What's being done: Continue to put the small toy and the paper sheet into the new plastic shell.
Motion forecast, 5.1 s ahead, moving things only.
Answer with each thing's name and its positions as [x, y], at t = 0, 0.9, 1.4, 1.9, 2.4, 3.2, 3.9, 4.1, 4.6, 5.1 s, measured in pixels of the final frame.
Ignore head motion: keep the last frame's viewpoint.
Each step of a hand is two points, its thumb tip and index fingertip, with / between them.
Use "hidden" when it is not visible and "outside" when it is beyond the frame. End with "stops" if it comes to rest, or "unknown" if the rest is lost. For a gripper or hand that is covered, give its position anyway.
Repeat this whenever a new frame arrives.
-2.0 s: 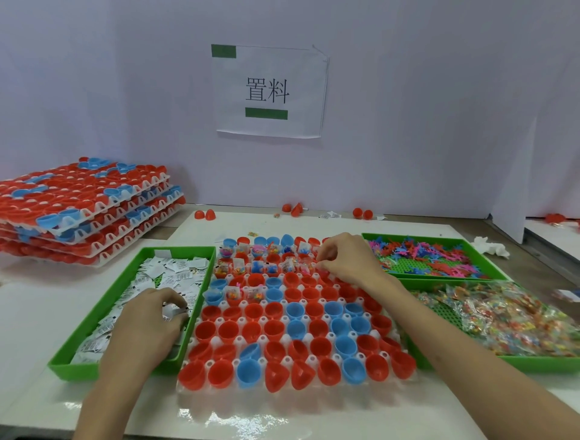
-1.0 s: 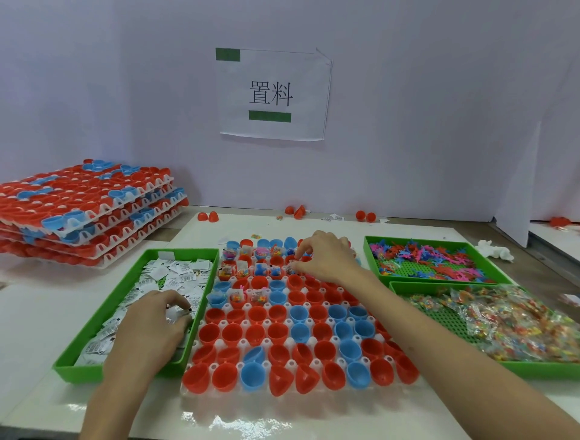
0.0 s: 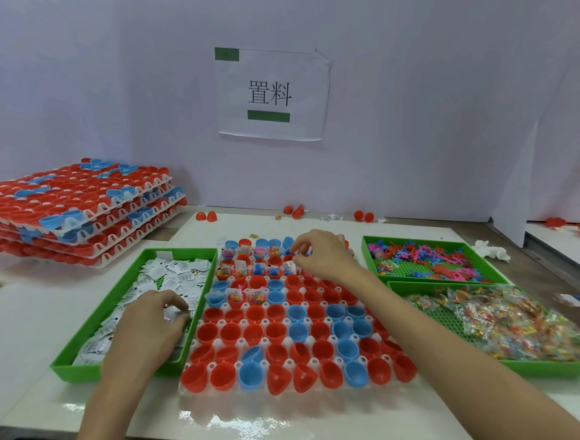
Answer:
white paper slip: hidden [168, 294] [236, 266] [327, 274] [306, 277] [313, 233] [321, 266] [337, 287] [330, 297] [317, 295]
clear packet of colorful pieces: hidden [398, 255] [378, 242] [330, 273] [312, 276] [318, 231] [330, 263] [346, 284] [340, 293] [327, 292]
small red plastic toy: hidden hidden hidden hidden [384, 268] [300, 222] [333, 258] hidden hidden hidden
left hand: [188, 311]/[190, 309] [167, 287]/[161, 292] [235, 264]/[231, 258] [322, 274]/[329, 256] [315, 290]/[312, 269] [342, 236]/[323, 227] [340, 282]/[334, 259] [355, 300]/[346, 271] [353, 316]/[339, 300] [356, 331]/[324, 304]
right hand: [294, 250]/[290, 248] [397, 250]/[394, 253] [380, 238]/[378, 236] [329, 281]/[329, 275] [380, 269]/[377, 266] [308, 221]/[302, 220] [348, 258]/[321, 255] [354, 296]/[336, 276] [401, 253]/[401, 240] [380, 241]/[382, 246]

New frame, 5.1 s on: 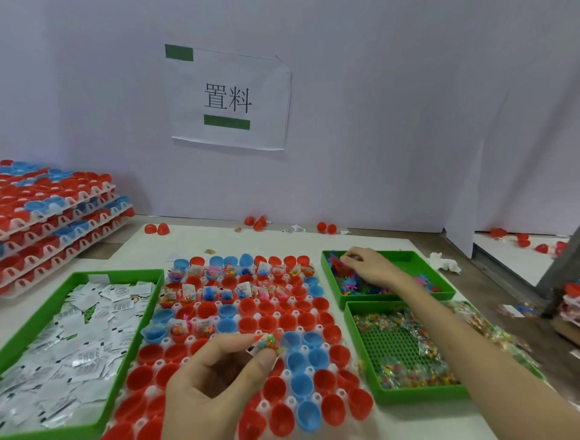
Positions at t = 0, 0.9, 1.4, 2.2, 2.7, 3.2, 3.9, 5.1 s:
white paper slip: [256, 347] hidden hidden [276, 320] [283, 351] [287, 354] [291, 350] hidden
clear packet of colorful pieces: [268, 343] hidden hidden [291, 315] [295, 351] [299, 355] [296, 355] [303, 270]
right hand: [340, 258]/[342, 262] [450, 312]/[458, 308] [401, 312]/[410, 296] [315, 312]/[295, 304] [290, 354]/[286, 346] [296, 358]/[288, 333] [293, 329]/[289, 348] [305, 273]/[299, 259]

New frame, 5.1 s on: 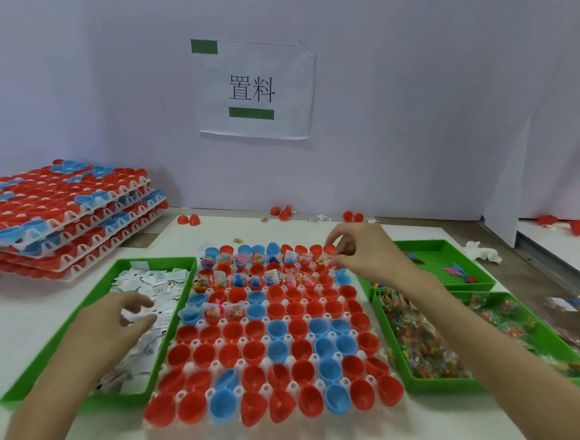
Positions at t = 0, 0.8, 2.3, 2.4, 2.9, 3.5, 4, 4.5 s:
clear packet of colorful pieces: [330, 258] [319, 273] [325, 279] stops
white paper slip: hidden hidden [132, 303] [131, 302] [304, 293] [335, 322] [320, 324] [317, 324]
clear packet of colorful pieces: hidden hidden [439, 292] [437, 289] [401, 281] [350, 326] [334, 326] [330, 325]
left hand: [157, 318]/[158, 308] [160, 329]/[160, 322] [125, 312]/[128, 299] [128, 314]/[130, 299] [301, 302]/[299, 283] [334, 327]/[341, 305] [330, 332]/[330, 307] [322, 330]/[325, 306]
right hand: [332, 261]/[325, 247] [322, 276]/[312, 267] [438, 289]/[439, 286] [437, 286]/[439, 283] [413, 275]/[422, 268] [356, 315]/[364, 306] [370, 301]/[368, 295] [399, 277]/[400, 275]

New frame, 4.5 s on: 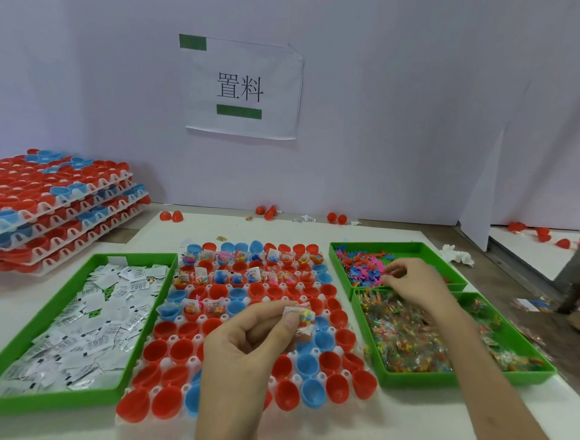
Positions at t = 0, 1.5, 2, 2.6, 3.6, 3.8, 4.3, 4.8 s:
white paper slip: [294, 318] [308, 333] [301, 316] [290, 314] [321, 272] [324, 275] stops
clear packet of colorful pieces: [306, 318] [316, 326] [313, 314] [303, 313] [321, 273] stops
left hand: [299, 323]/[302, 300] [311, 337]/[313, 314] [297, 323]/[297, 302] [293, 332]/[282, 309] [126, 328]/[128, 324] [120, 326]/[125, 318] [97, 311]/[109, 298] [106, 316]/[106, 291]
right hand: [378, 276]/[379, 274] [305, 310]/[305, 303] [294, 329]/[303, 296] [291, 319]/[295, 304] [315, 276]/[314, 262] [337, 259]/[338, 255] [381, 280]/[378, 282] [384, 275]/[384, 272]

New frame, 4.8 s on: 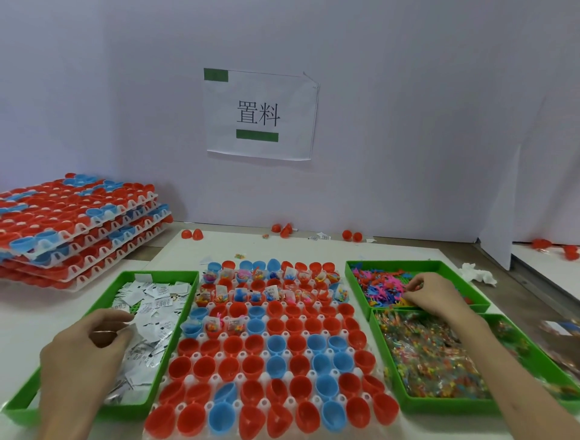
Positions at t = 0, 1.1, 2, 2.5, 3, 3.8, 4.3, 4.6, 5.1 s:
white paper slip: [130, 325] [276, 288] [332, 332] [297, 338] [289, 339] [301, 343] [296, 345] [295, 346] [294, 341]
white barcode paper slip: hidden hidden hidden [333, 349] [324, 348] [333, 346] [327, 348] [327, 349] [322, 367]
small orange-red plastic toy: hidden [374, 280] [338, 354] [311, 344] [306, 345] [316, 350] [311, 351] [311, 352] [311, 346]
clear packet of colorful pieces: hidden hidden hidden hidden hidden [414, 328] [433, 326] [440, 330] [304, 329]
left hand: [134, 332]/[136, 308] [285, 296]/[256, 268] [368, 391]/[337, 331] [337, 379]/[304, 317] [315, 367]/[296, 326] [337, 374]/[308, 331] [318, 368]/[304, 334] [334, 366]/[302, 334] [344, 373]/[306, 326]
right hand: [403, 294]/[402, 291] [383, 266]/[375, 246] [327, 336]/[329, 326] [381, 360]/[381, 346] [401, 357]/[394, 339] [411, 321]/[421, 322] [419, 319]/[433, 315] [422, 312]/[430, 312] [304, 332]/[294, 321]

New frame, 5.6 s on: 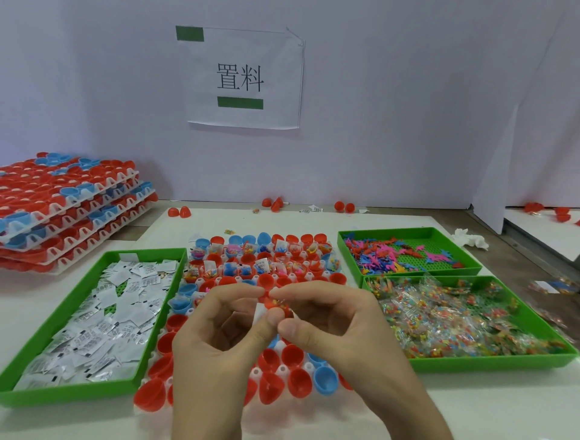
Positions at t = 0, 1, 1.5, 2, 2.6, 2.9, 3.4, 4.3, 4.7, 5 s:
white paper slip: [261, 314] [256, 318] [205, 321] [150, 316] [192, 309] [249, 274] [247, 283] [245, 298] stops
small orange-red plastic toy: [278, 309] [274, 315] [221, 317] [169, 307] [192, 296] [250, 268] [248, 280] [245, 300] stops
clear packet of colorful pieces: [275, 302] [268, 306] [214, 307] [164, 300] [192, 288] [249, 267] [248, 279] [245, 297] stops
white paper slip: hidden hidden hidden hidden hidden hidden hidden [131, 306] [111, 295] [62, 300]
small pink plastic toy: hidden hidden hidden hidden hidden hidden hidden hidden [380, 252] [385, 218]
left hand: [304, 323]/[269, 295] [285, 349]/[276, 307] [229, 313]/[214, 332] [176, 313]/[168, 320] [195, 324]/[191, 298] [132, 321]/[136, 306] [124, 322]/[127, 309] [140, 301]/[138, 317] [124, 293]/[124, 303] [40, 298]/[72, 303]
right hand: [274, 325]/[271, 290] [287, 304]/[274, 293] [326, 280]/[323, 264] [182, 267]/[174, 258] [199, 290]/[191, 270] [250, 267]/[241, 248] [242, 292]/[229, 273] [370, 265]/[372, 263] [381, 250]/[383, 249] [384, 222]/[384, 209]

